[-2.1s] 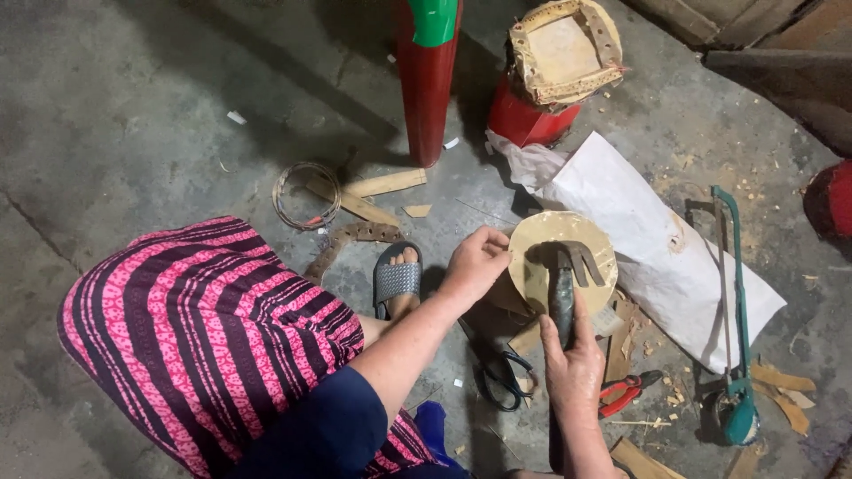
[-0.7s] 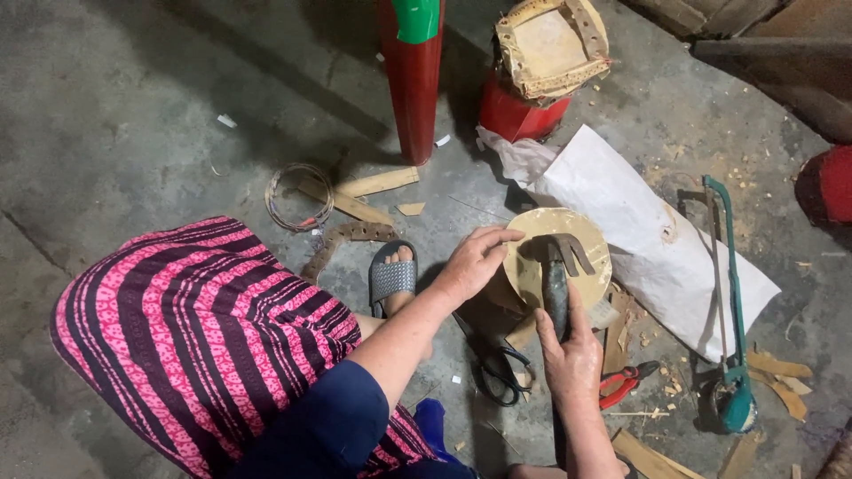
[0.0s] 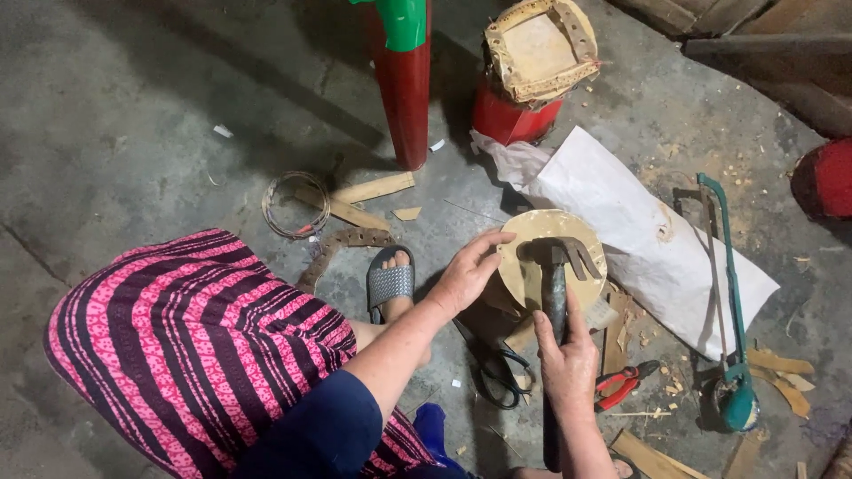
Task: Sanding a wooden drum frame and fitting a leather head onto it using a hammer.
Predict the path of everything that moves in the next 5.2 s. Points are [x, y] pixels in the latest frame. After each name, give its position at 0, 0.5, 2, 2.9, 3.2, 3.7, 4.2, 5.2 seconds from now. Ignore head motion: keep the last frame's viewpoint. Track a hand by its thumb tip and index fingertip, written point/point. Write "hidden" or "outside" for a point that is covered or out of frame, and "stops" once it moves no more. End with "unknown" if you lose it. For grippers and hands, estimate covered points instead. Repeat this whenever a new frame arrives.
claw hammer with black handle: [555, 301] [554, 301] [531, 311] [548, 301] [553, 295] [541, 296] stops
left hand: [497, 255]/[514, 237] [499, 259]/[506, 236] [483, 250]/[494, 249] [496, 263]/[502, 227] [507, 271]/[500, 226] [509, 269]/[501, 227] [505, 272]/[503, 226] [518, 280]/[507, 224]
right hand: [539, 315]/[565, 285] [537, 316]/[565, 287] [517, 326]/[534, 307] [529, 311]/[549, 303] [529, 307]/[555, 285] [527, 312]/[552, 279] [527, 319]/[550, 275] [525, 323]/[550, 285]

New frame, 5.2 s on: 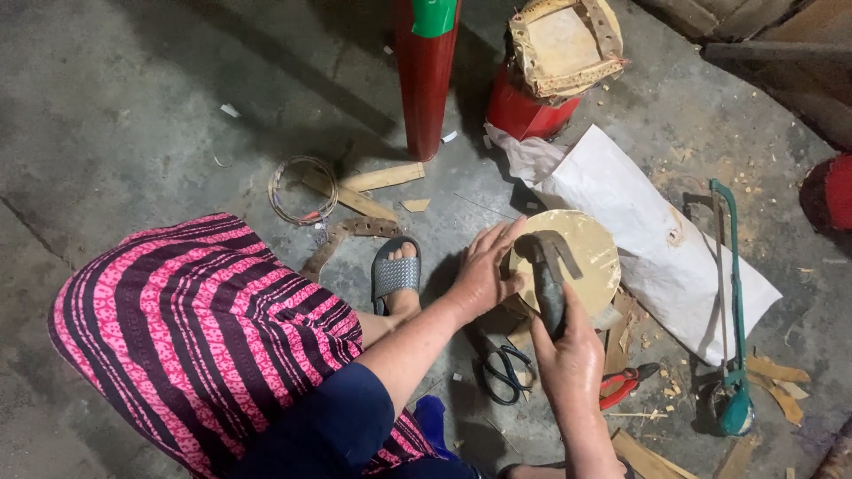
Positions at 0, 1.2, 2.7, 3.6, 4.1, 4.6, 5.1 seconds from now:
claw hammer with black handle: [551, 301] [590, 306] [538, 299] [553, 297] [618, 325] [608, 361] [572, 352]
left hand: [530, 277]/[521, 220] [526, 280]/[513, 222] [534, 281]/[530, 238] [524, 283]/[501, 230] [529, 267]/[504, 215] [525, 250]/[513, 223] [522, 239]/[522, 227]
right hand: [536, 321]/[563, 284] [564, 316]/[593, 295] [524, 311]/[550, 272] [535, 312]/[571, 273] [595, 314]/[605, 309] [595, 355]/[621, 346] [557, 351]/[588, 337]

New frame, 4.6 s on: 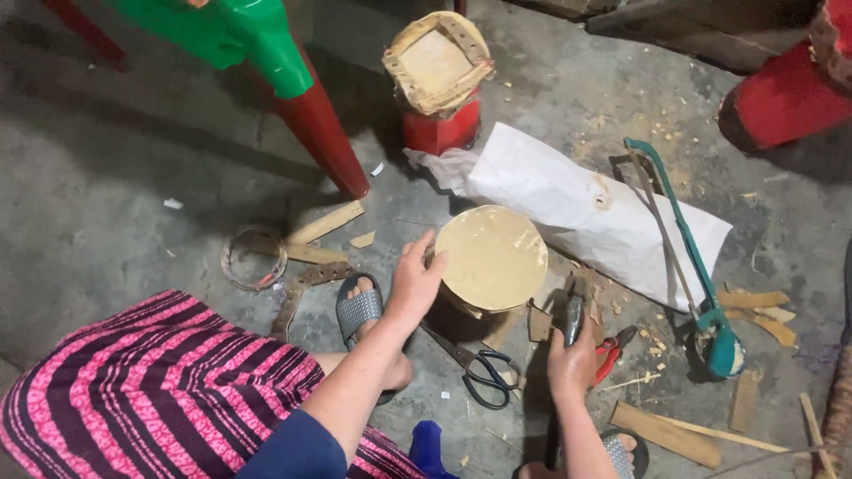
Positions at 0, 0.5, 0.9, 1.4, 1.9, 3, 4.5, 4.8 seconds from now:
claw hammer with black handle: [570, 333] [543, 335] [530, 332] stops
round tan leather drum head: [491, 257] [493, 256] [507, 250] [510, 241] [510, 239] [498, 248] [488, 254] [487, 254]
left hand: [443, 252]/[432, 230] [440, 242]/[441, 231] [457, 230]/[464, 218] [472, 244]/[477, 227] [494, 249]/[501, 250] [455, 250]/[462, 249] [425, 265]/[434, 250] [424, 266]/[433, 250]
right hand: [559, 331]/[583, 315] [533, 338]/[556, 316] [503, 277]/[522, 250] [506, 267]/[502, 249] [521, 266]/[524, 246] [471, 277]/[472, 247] [452, 277]/[443, 253] [451, 279]/[441, 253]

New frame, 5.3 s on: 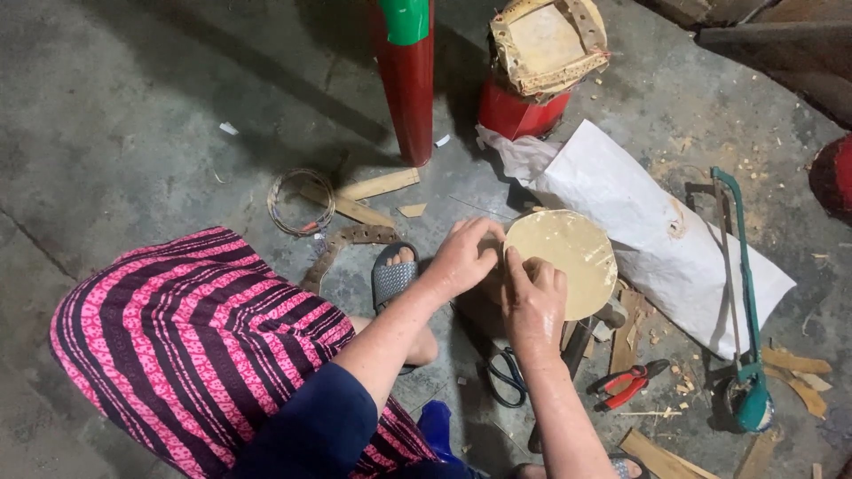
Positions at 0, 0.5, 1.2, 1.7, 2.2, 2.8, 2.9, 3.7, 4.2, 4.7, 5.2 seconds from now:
claw hammer with black handle: [574, 349] [574, 349] [574, 349] [578, 345] [593, 340] [634, 314] [590, 309] [547, 309] [549, 301] [543, 299] [541, 298]
right hand: [507, 278]/[509, 254] [500, 283]/[526, 248] [499, 283]/[517, 253] [560, 336]/[586, 337] [587, 343]/[603, 337] [613, 310]/[618, 298] [569, 311]/[576, 286] [530, 311]/[540, 288] [533, 313]/[555, 281] [529, 311]/[551, 281] [527, 311]/[546, 276]

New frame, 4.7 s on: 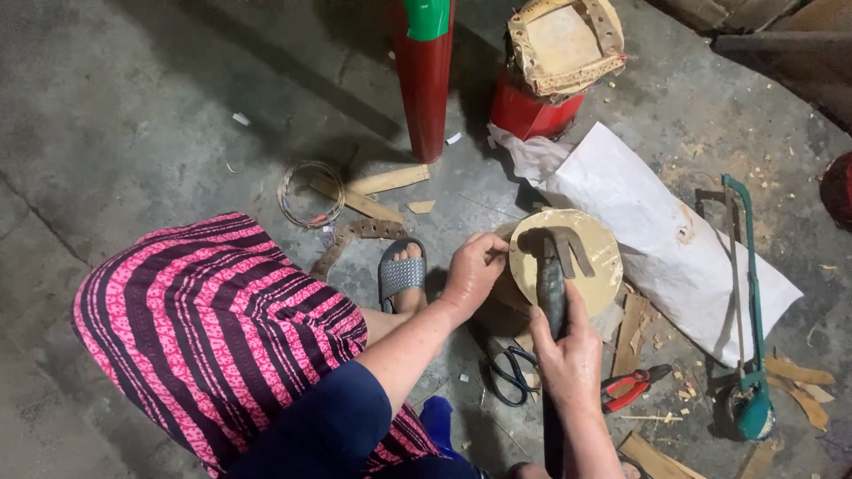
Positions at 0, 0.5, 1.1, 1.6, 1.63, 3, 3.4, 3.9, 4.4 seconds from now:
left hand: [504, 258]/[510, 252] [507, 261]/[516, 234] [522, 269]/[516, 239] [524, 270]/[514, 229] [522, 269]/[515, 227] [494, 277]/[515, 228] [500, 272]/[512, 235] stops
right hand: [536, 313]/[559, 283] [535, 312]/[554, 278] [539, 304]/[557, 273] [533, 303]/[551, 273] [532, 303]/[549, 272] [531, 301]/[553, 266] [546, 302]/[562, 272] [538, 302]/[554, 272] [533, 309]/[551, 274]

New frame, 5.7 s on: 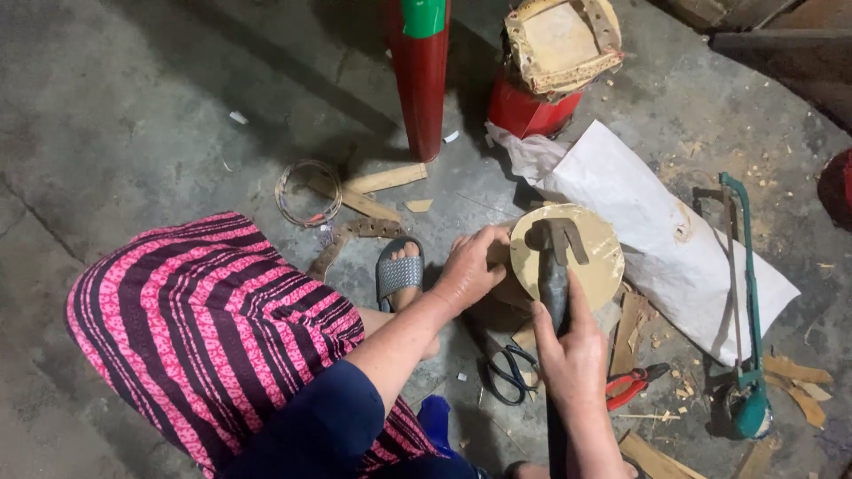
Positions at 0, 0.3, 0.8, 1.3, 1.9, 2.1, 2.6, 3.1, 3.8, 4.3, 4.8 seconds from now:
claw hammer with black handle: [554, 294] [540, 296] [549, 297] [539, 308] [541, 308] [538, 307] [540, 306] [539, 301] [541, 304] [544, 303] [554, 304]
left hand: [502, 267]/[505, 244] [498, 269]/[509, 238] [499, 265]/[507, 243] [502, 262]/[510, 240] [514, 263]/[511, 240] [508, 265]/[512, 240] [508, 265]/[511, 240] [512, 263]/[514, 237] [517, 263]/[517, 235] stops
right hand: [537, 307]/[566, 271] [526, 307]/[546, 274] [534, 306]/[553, 275] [524, 315]/[542, 289] [522, 316]/[538, 294] [522, 310]/[544, 284] [523, 313]/[554, 284] [526, 308]/[549, 279] [524, 310]/[549, 278] [531, 309]/[551, 280] [538, 311]/[559, 281]

